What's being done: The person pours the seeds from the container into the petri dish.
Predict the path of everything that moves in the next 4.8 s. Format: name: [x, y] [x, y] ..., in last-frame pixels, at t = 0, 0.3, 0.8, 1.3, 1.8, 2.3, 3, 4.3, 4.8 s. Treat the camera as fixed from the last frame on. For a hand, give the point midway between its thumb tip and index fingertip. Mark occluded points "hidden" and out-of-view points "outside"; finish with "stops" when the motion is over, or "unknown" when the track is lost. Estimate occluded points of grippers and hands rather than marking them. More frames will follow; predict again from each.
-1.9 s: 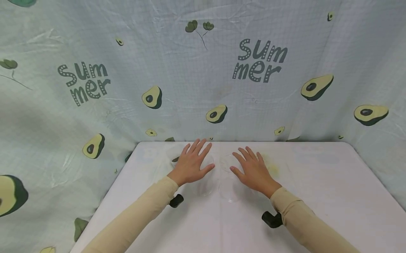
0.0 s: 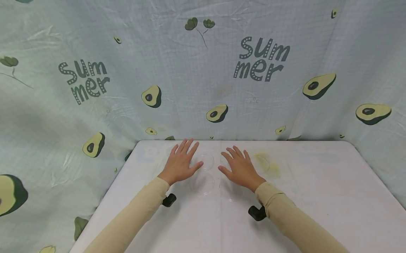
left hand: [197, 153] [196, 153] [193, 153] [192, 153] [188, 152] [185, 151] unknown

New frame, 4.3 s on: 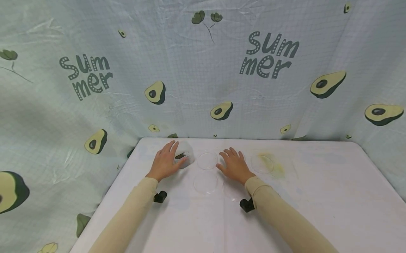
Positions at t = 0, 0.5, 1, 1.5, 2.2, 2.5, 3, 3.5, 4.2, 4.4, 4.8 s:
translucent plastic seed container: [183, 154] [183, 154] [183, 154] [183, 154] [183, 153] [184, 151] [189, 148] stops
right hand: [216, 159] [214, 159] [214, 159] [212, 159] [210, 159] stops

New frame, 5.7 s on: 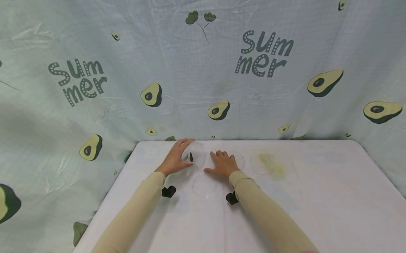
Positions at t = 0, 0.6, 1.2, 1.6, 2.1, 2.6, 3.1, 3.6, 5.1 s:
left hand: [191, 152] [192, 150] [194, 148] [194, 148] [196, 148] [196, 149] stops

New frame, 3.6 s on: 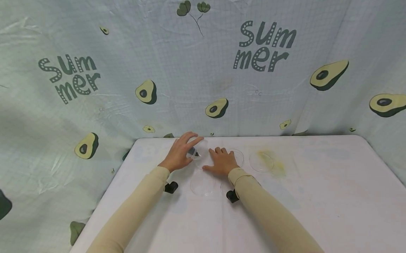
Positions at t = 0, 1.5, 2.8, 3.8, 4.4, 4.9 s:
translucent plastic seed container: [197, 148] [198, 148] [197, 147] [194, 147] [190, 147] [187, 147]
left hand: [196, 148] [197, 148] [197, 147] [192, 146] [186, 146] [183, 146]

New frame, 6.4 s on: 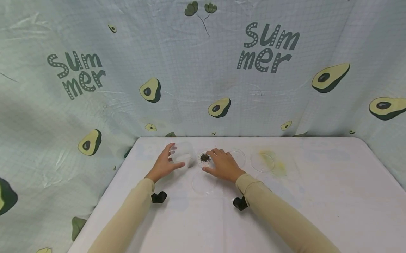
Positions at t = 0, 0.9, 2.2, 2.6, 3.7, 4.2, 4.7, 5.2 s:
clear petri dish lid: [204, 182] [204, 182] [204, 182] [204, 182] [206, 182] [206, 180] [206, 178] [209, 171]
left hand: [177, 153] [183, 150] [187, 151] [188, 152] [187, 152] [187, 152] stops
right hand: [202, 161] [199, 169] [199, 181] [199, 183] [200, 182] [200, 181] [200, 179] [202, 173]

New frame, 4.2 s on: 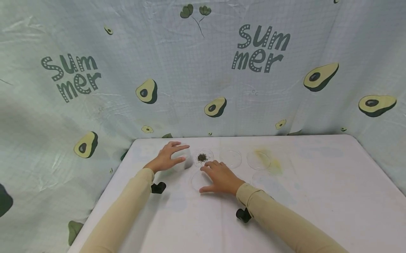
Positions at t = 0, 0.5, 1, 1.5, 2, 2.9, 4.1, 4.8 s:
translucent plastic seed container: [181, 157] [181, 157] [181, 159] [181, 166] stops
clear petri dish lid: [204, 179] [203, 177] [206, 171] [205, 161] [204, 157] stops
left hand: [184, 152] [185, 152] [185, 155] [186, 163] [185, 166] [185, 166] [184, 164] [182, 162]
right hand: [198, 180] [197, 178] [199, 172] [201, 163] [200, 159] [198, 159] [198, 160] [203, 157]

